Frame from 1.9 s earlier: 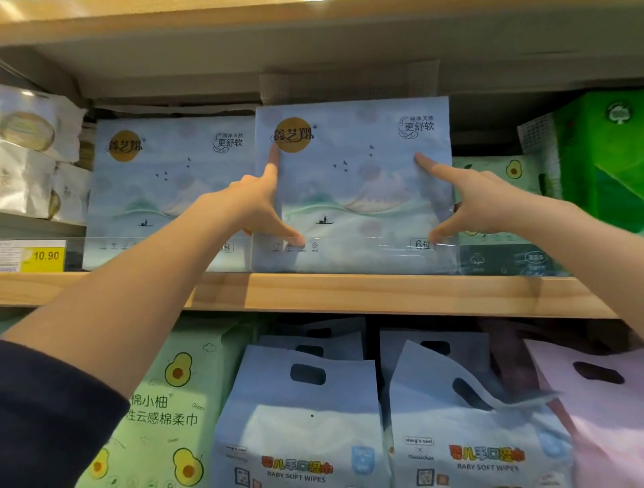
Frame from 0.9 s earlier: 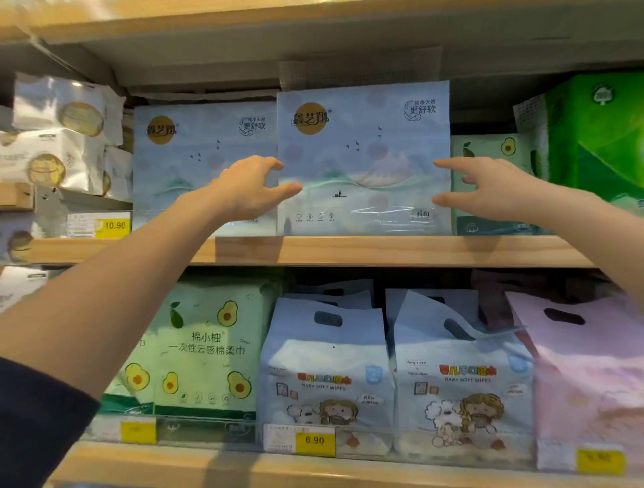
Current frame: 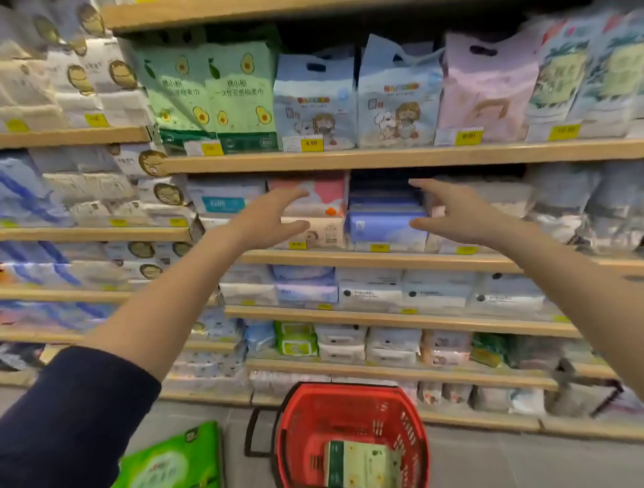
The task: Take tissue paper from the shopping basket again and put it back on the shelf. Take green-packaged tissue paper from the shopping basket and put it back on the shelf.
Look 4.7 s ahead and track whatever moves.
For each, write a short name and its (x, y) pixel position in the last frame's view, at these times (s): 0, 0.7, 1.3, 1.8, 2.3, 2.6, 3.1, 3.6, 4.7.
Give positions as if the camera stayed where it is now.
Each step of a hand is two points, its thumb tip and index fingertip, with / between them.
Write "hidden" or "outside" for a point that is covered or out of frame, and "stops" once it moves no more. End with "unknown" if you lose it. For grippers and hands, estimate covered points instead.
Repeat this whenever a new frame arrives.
light green avocado-print tissue pack: (362, 467) (362, 467) (362, 467) (362, 467) (362, 467) (364, 468) (362, 475) (363, 475) (410, 397)
left hand: (309, 222)/(308, 189) (285, 427)/(299, 379) (305, 417)/(323, 376) (348, 400)/(363, 380) (346, 440)/(364, 428) (345, 453)/(366, 441) (341, 467)/(368, 451) (342, 463)/(369, 448) (375, 395)/(401, 367)
right hand: (408, 221)/(408, 177) (373, 433)/(384, 382) (352, 434)/(374, 405) (362, 427)/(385, 428) (348, 456)/(370, 465) (350, 470)/(374, 482) (350, 466)/(373, 483) (350, 467)/(376, 480) (388, 399)/(429, 401)

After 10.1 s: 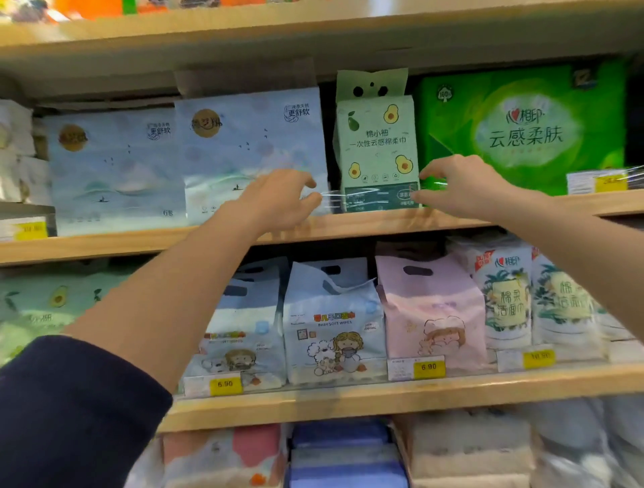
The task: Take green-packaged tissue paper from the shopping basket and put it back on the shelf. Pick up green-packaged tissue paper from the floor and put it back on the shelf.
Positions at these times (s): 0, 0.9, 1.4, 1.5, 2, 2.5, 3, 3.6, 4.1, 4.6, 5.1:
right hand: (408, 194)/(418, 171) outside unknown

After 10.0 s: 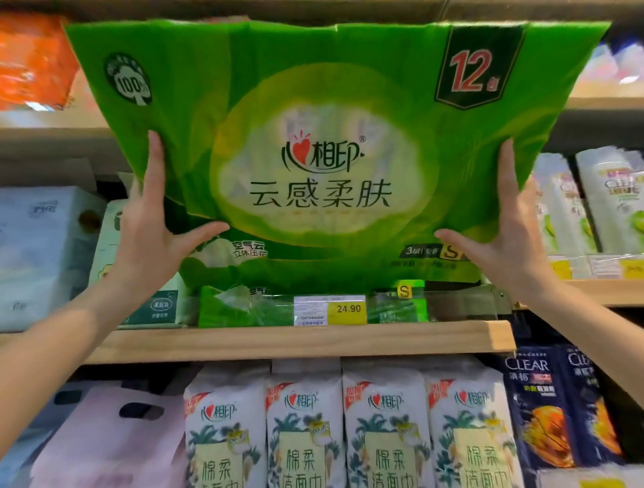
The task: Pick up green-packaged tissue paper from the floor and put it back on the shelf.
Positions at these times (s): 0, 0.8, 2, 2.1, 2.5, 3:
large bright green tissue multipack: (327, 161) (310, 216) stops
left hand: (227, 222)/(150, 131) (221, 269)/(168, 179) (271, 190)/(238, 106) (271, 189)/(239, 106) (271, 190)/(241, 106) (274, 193)/(243, 114)
right hand: (434, 229)/(505, 140) (406, 272)/(441, 192) (331, 201)/(372, 112) (331, 200)/(371, 112) (330, 199)/(370, 112) (331, 202)/(375, 119)

